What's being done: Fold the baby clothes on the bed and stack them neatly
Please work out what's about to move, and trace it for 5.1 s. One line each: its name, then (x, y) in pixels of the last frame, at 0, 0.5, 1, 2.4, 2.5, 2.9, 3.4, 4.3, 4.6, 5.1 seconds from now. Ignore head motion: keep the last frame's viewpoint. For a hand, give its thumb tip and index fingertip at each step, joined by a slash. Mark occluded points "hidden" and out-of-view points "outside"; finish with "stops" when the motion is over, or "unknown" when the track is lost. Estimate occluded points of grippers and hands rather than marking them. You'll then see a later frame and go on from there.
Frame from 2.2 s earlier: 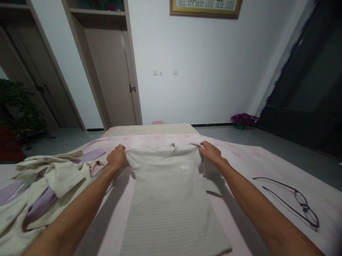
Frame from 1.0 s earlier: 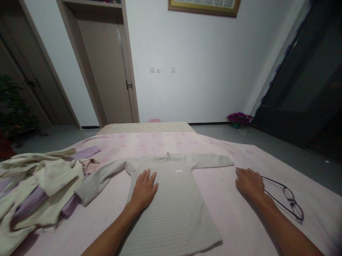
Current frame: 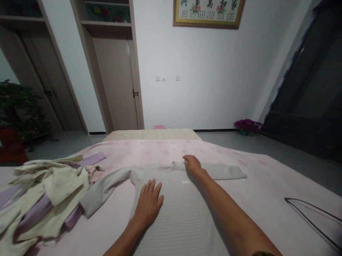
grey ribbed baby shirt: (175, 206) (175, 202) (165, 203) (164, 201) (164, 201) (164, 202) (165, 202) (170, 204) stops
left hand: (161, 196)/(161, 184) (161, 196)/(161, 184) (140, 187)/(142, 176) (112, 168)/(110, 170) unknown
right hand: (187, 161)/(184, 159) (182, 161)/(182, 160) (172, 175)/(176, 167) stops

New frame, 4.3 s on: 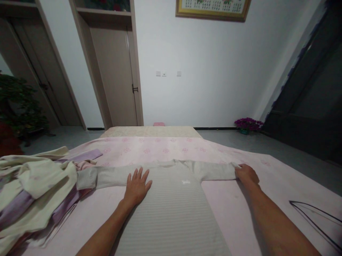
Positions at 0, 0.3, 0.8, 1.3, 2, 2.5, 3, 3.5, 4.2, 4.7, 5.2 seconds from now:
pile of cream and purple baby clothes: (34, 194) (34, 194) (34, 194) (34, 194) (34, 194) (4, 204) (1, 199) (14, 196) stops
left hand: (150, 181)/(148, 170) (150, 181)/(148, 171) (150, 181)/(148, 170) (150, 181)/(148, 171) (140, 182)/(143, 175) (80, 197)/(90, 191) (67, 194)/(77, 188) (83, 184)/(90, 181) (141, 179)/(141, 169) unknown

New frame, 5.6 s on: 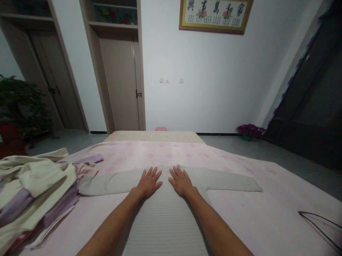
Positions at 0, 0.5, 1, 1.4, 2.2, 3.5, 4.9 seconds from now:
grey ribbed baby shirt: (171, 209) (171, 209) (172, 219) (173, 222) (175, 223) (182, 229) (183, 228)
left hand: (162, 183)/(161, 172) (111, 184)/(110, 175) (93, 180)/(94, 180) (94, 178)/(95, 178) (161, 213)/(160, 196) outside/(157, 236) (147, 211)/(147, 214)
right hand: (170, 179)/(171, 170) (185, 187)/(187, 177) (199, 192)/(202, 182) (201, 193)/(202, 183) (160, 213)/(164, 196) (194, 175)/(193, 164) (180, 243)/(167, 231)

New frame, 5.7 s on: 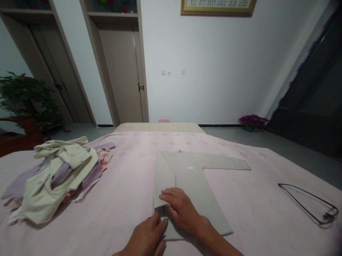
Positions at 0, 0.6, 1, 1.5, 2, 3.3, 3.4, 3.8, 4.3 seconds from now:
left hand: (158, 246)/(167, 226) (154, 172)/(157, 169) (163, 162)/(162, 156) (167, 162)/(164, 157) (169, 168)/(166, 160) (174, 189)/(173, 176) (174, 189)/(173, 176) (174, 170)/(173, 164) (178, 164)/(175, 164)
right hand: (169, 208)/(160, 199) (173, 214)/(161, 204) (172, 214)/(160, 204) (164, 228)/(155, 212) (168, 226)/(160, 219) unknown

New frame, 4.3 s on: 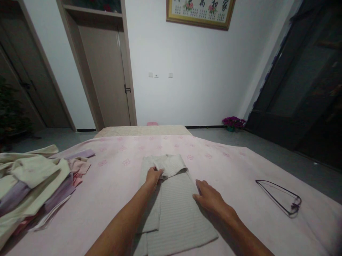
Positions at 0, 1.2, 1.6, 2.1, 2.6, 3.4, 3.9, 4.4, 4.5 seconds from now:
grey ribbed baby shirt: (169, 196) (160, 194) stops
left hand: (164, 170)/(161, 169) (141, 161)/(141, 160) (141, 155)/(142, 154) (155, 170)/(156, 170) (161, 196)/(158, 182) (174, 214)/(172, 202) (173, 219)/(169, 205) (178, 236)/(174, 217) (177, 239)/(179, 227)
right hand: (197, 195)/(195, 184) (170, 186)/(170, 174) (169, 185)/(168, 174) (173, 173)/(170, 169) unknown

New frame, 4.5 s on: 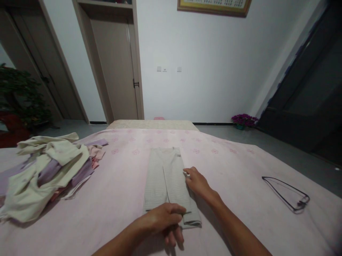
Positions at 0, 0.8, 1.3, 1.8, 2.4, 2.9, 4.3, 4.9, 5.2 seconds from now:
left hand: (183, 216)/(184, 209) (178, 202)/(182, 188) (153, 224)/(156, 225) (156, 218)/(158, 221) (144, 202)/(152, 199) (148, 197)/(154, 193) unknown
right hand: (189, 179)/(184, 172) (173, 161)/(175, 153) (184, 213)/(174, 196) (183, 214)/(175, 208) (194, 201)/(184, 197) (189, 200)/(182, 191) (183, 173)/(181, 173) (168, 179)/(168, 168) (180, 175)/(180, 166)

